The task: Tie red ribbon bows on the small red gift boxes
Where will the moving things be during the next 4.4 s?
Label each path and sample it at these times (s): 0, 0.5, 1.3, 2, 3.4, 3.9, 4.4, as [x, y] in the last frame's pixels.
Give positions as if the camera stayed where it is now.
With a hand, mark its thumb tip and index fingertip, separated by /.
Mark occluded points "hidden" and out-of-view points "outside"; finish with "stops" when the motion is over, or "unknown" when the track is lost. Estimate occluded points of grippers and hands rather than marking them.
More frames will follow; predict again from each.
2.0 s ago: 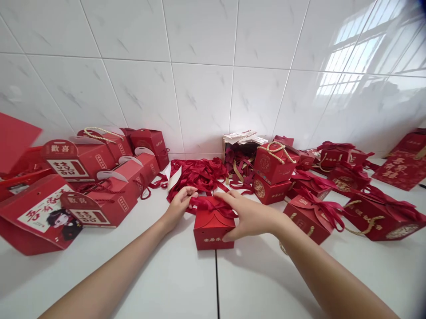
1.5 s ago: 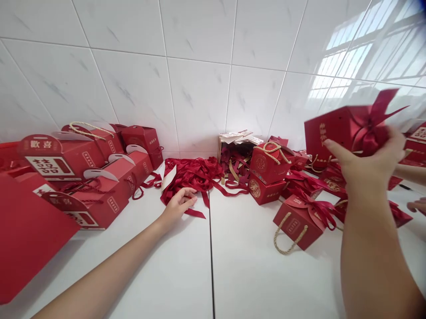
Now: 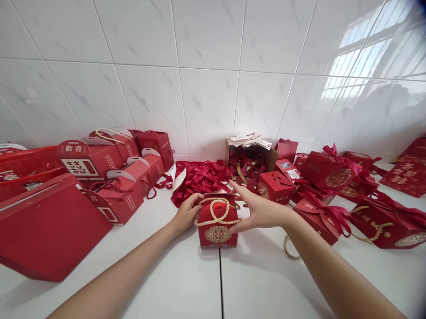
small red gift box with gold rope handles: [217, 223] [220, 222] [226, 225] [231, 251] [242, 234] stops
red satin ribbon: hidden hidden hidden hidden [228, 204] [259, 223] [267, 237]
left hand: [207, 204]/[208, 203] [209, 201]/[199, 202] [204, 214]/[207, 214] [204, 201]/[204, 201] [228, 214]/[218, 208] outside [216, 312]/[217, 298]
right hand: [233, 233]/[228, 182] [238, 193]/[239, 196] [231, 202]/[223, 193] [236, 229]/[236, 229] [252, 175]/[248, 178] [273, 155]/[273, 155] [293, 150]/[294, 151]

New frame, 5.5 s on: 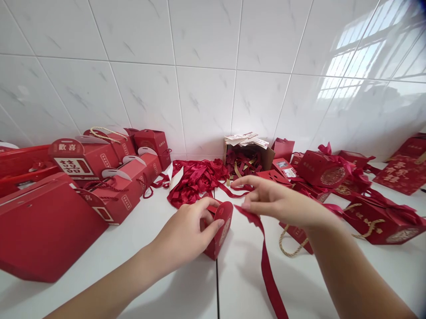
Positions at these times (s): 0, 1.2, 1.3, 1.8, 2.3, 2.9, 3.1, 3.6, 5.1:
small red gift box with gold rope handles: [218, 230] [216, 235] [216, 234] [209, 229] [217, 233] [223, 240] [223, 242] [226, 238] [226, 238]
red satin ribbon: [264, 253] [235, 256] [236, 256] [231, 241] [246, 249] [247, 263] [248, 264] [246, 244] [226, 216]
left hand: [223, 221]/[224, 214] [211, 215]/[217, 220] [212, 213]/[216, 223] [205, 206]/[203, 194] [209, 212]/[207, 200] [214, 222]/[214, 205] [216, 229]/[214, 211] [187, 200]/[183, 211] [190, 231]/[188, 230]
right hand: [243, 205]/[231, 189] [221, 210]/[216, 204] [221, 210]/[216, 206] [243, 186]/[240, 195] [278, 189]/[267, 203] [225, 214]/[230, 225] [224, 215]/[229, 227] [233, 201]/[231, 203] [267, 211]/[274, 209]

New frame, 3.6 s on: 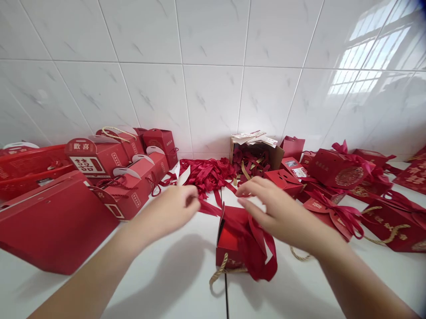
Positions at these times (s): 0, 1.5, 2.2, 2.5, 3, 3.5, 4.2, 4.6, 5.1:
small red gift box with gold rope handles: [235, 240] [235, 240] [232, 233] [233, 233] [241, 231] [245, 230] [250, 232] [250, 232] [257, 232]
red satin ribbon: [256, 245] [235, 215] [230, 211] [232, 208] [255, 194] [260, 201] [256, 208] [260, 205] [264, 207]
left hand: [196, 199]/[191, 210] [198, 229]/[197, 229] [202, 241]/[207, 219] [199, 202]/[198, 172] [222, 233]/[217, 220] [225, 237]/[217, 223] [188, 235]/[172, 247] [223, 258]/[218, 251] [190, 210]/[187, 213]
right hand: [243, 201]/[241, 203] [278, 212]/[285, 210] unknown

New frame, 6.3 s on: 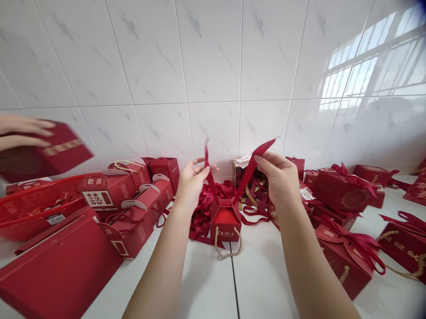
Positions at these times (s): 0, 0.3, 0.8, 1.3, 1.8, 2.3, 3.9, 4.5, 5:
red satin ribbon: [240, 189] [239, 192] [237, 191] [235, 192] [224, 170] [220, 183] [222, 208] stops
left hand: [211, 167]/[207, 160] [212, 165]/[212, 168] [207, 163]/[207, 164] [216, 164]/[218, 165] [226, 172]/[217, 172] [219, 178]/[216, 171] [172, 201]/[176, 197] [218, 212]/[205, 206] [215, 209]/[199, 216]
right hand: [255, 157]/[258, 152] [257, 157]/[258, 156] [251, 158]/[250, 158] [248, 160]/[247, 159] [229, 168]/[224, 172] [231, 176]/[220, 179] [268, 199]/[262, 197] [229, 213]/[228, 191] [234, 213]/[239, 213]

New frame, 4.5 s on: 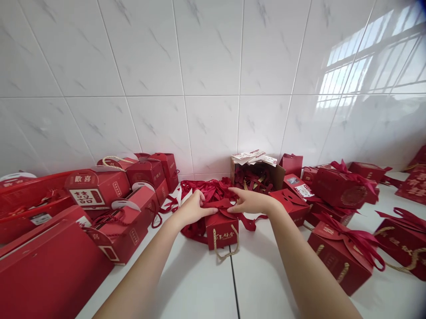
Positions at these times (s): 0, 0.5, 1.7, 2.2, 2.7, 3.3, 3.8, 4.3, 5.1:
small red gift box with gold rope handles: [222, 226] [221, 226] [221, 215] [218, 206] [216, 219] [214, 228] [223, 233] stops
red satin ribbon: [220, 206] [220, 208] [221, 201] [220, 183] [216, 189] [222, 196] [222, 204] [221, 205] [219, 209]
left hand: [217, 210]/[204, 203] [214, 207]/[198, 215] [200, 225]/[192, 228] [201, 178]/[211, 182] [211, 188]/[215, 181] [211, 200]/[223, 194] [217, 206]/[225, 204] [219, 205]/[222, 204] [207, 206]/[207, 210]
right hand: [228, 212]/[228, 189] [234, 211]/[238, 211] [236, 190]/[239, 198] [240, 172]/[235, 177] [220, 186]/[223, 192] [224, 203]/[227, 204] [226, 210]/[231, 209] [225, 210]/[231, 209] [237, 215]/[239, 217]

